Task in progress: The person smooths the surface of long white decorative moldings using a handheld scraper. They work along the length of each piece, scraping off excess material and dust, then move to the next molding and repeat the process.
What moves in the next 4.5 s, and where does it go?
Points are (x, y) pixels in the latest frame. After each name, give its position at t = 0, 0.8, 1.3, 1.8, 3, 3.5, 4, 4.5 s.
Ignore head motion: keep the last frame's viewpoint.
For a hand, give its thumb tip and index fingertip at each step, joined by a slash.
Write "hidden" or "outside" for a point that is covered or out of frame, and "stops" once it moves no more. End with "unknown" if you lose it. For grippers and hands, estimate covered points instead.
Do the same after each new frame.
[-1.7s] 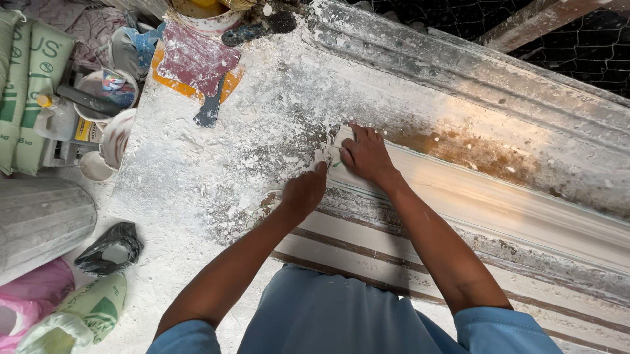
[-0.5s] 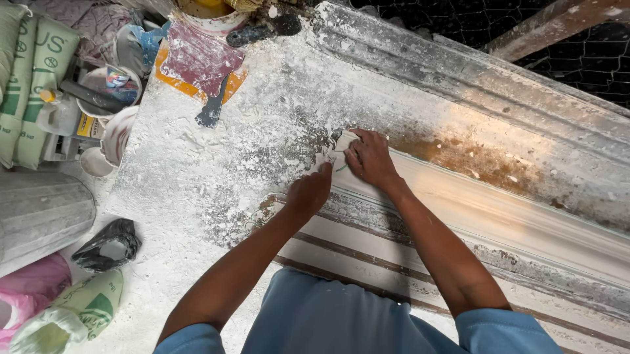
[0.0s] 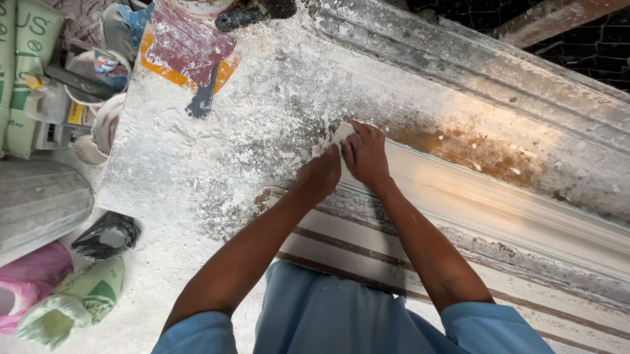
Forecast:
purple-handled scraper knife: (329, 155) (331, 159) (329, 155) (328, 152) (319, 160) (312, 160) (305, 159) (326, 134)
left hand: (333, 162)/(331, 157) (328, 172)/(326, 163) (334, 160)/(333, 155) (324, 173)/(324, 165) (337, 141)/(334, 138) (332, 160)/(329, 151) (324, 138)/(321, 130) (323, 143)/(318, 136)
right hand: (345, 143)/(351, 140) (348, 144)/(350, 140) (350, 144)/(353, 140) (345, 149)/(349, 146) (348, 154)/(354, 156) (349, 158)/(353, 159) (346, 159)/(352, 160) (346, 153)/(351, 151)

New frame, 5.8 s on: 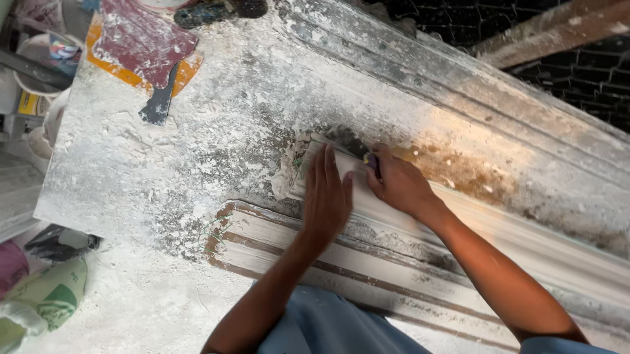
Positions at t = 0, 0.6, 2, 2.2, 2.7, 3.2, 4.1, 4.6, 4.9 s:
purple-handled scraper knife: (362, 153) (337, 163) (429, 186) (433, 182) (444, 195) (456, 196) (473, 205) (482, 205) (504, 214)
left hand: (345, 178)/(330, 155) (341, 173)/(343, 157) (436, 192)/(437, 184) (437, 185)/(439, 182) (449, 199)/(452, 192) (460, 201)/(464, 194) (477, 209)/(479, 201) (488, 216)/(492, 200) (508, 221)/(503, 211)
right hand: (360, 175)/(369, 154) (455, 249)/(465, 234) (508, 250)/(521, 239) (521, 246)/(529, 234) (520, 251)/(525, 238) (511, 247)/(516, 233) (510, 247)/(517, 234) (511, 244)/(519, 231) (506, 239)/(512, 226)

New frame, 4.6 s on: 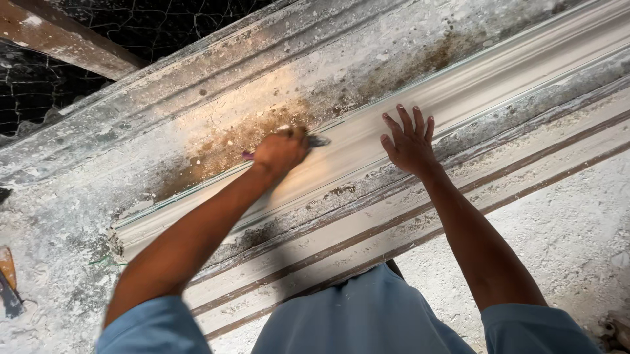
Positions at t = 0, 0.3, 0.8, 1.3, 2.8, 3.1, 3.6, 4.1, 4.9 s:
purple-handled scraper knife: (290, 148) (335, 127) (346, 114) (372, 100) (455, 61) (447, 68) (489, 43) (529, 31) (534, 33)
left hand: (305, 151)/(299, 132) (343, 129)/(334, 123) (355, 116)/(356, 105) (369, 104)/(375, 95) (459, 63)/(458, 43) (451, 65)/(456, 46) (487, 46)/(486, 31) (531, 30)/(534, 11) (542, 32)/(544, 17)
right hand: (384, 139)/(386, 118) (375, 138)/(378, 118) (377, 143)/(381, 117) (482, 93)/(486, 70) (484, 100)/(480, 74) (567, 43)/(577, 16) (563, 46)/(574, 16) (561, 51)/(575, 20) outside

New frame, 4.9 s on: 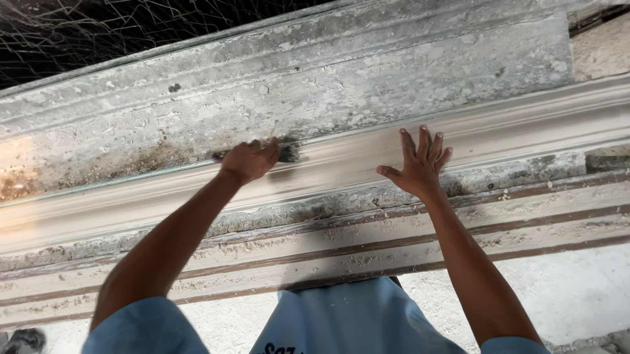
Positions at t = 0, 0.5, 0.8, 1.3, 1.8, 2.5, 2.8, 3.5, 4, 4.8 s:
purple-handled scraper knife: (262, 154) (305, 146) (322, 141) (370, 143) (321, 160) (400, 148) (378, 148) (456, 125) (473, 120) (483, 116)
left hand: (271, 155)/(279, 141) (305, 146)/(315, 134) (323, 146)/(331, 130) (372, 153)/(380, 138) (328, 165)/(340, 149) (397, 151)/(404, 136) (384, 150)/(390, 134) (461, 135)/(470, 120) (486, 126)/(482, 115) (500, 122)/(495, 111)
right hand: (379, 172)/(402, 132) (381, 172)/(408, 132) (380, 171)/(408, 132) (377, 179)/(406, 148) (463, 167)/(486, 135) (456, 173)/(484, 138) (469, 171)/(501, 136) (583, 135)/(602, 98) (579, 143)/(595, 100) (580, 145)/outside

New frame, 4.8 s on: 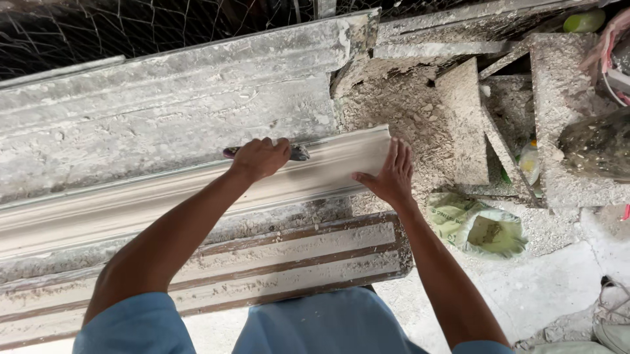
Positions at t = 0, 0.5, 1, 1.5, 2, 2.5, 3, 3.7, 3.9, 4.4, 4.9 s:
purple-handled scraper knife: (269, 153) (272, 153) (298, 144) (328, 142) (358, 136) (309, 186) (323, 255) (448, 218) (438, 195) (429, 190) (442, 199)
left hand: (282, 159)/(283, 148) (285, 157)/(292, 143) (310, 151)/(309, 143) (335, 146)/(332, 141) (367, 133)/(360, 134) (311, 171)/(311, 169) (311, 235)/(326, 235) (332, 168)/(309, 147) (346, 156)/(321, 140) stops
right hand: (355, 178)/(397, 141) (348, 182)/(387, 145) (347, 179)/(387, 143) (345, 182)/(386, 144) (347, 181)/(390, 144) (354, 170)/(395, 139) (321, 249)/(320, 226) (448, 225)/(443, 214) (439, 200)/(434, 191) (434, 198)/(429, 190) (439, 201)/(436, 191)

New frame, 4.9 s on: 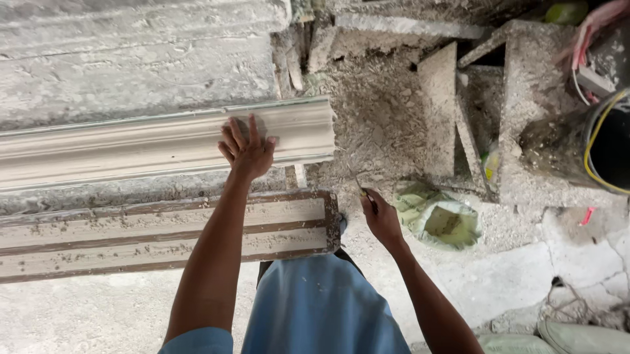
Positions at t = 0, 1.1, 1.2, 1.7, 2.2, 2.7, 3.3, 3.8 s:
purple-handled scraper knife: (363, 191) (356, 167) (356, 161) (353, 152) (365, 148) (352, 146) (351, 141) (348, 137)
right hand: (358, 193)/(361, 182) (356, 170)/(357, 164) (354, 168)/(355, 163) (355, 159)/(355, 153) (359, 150)/(358, 150) (356, 149)/(356, 149) (357, 149)/(356, 146) (351, 142)/(350, 147)

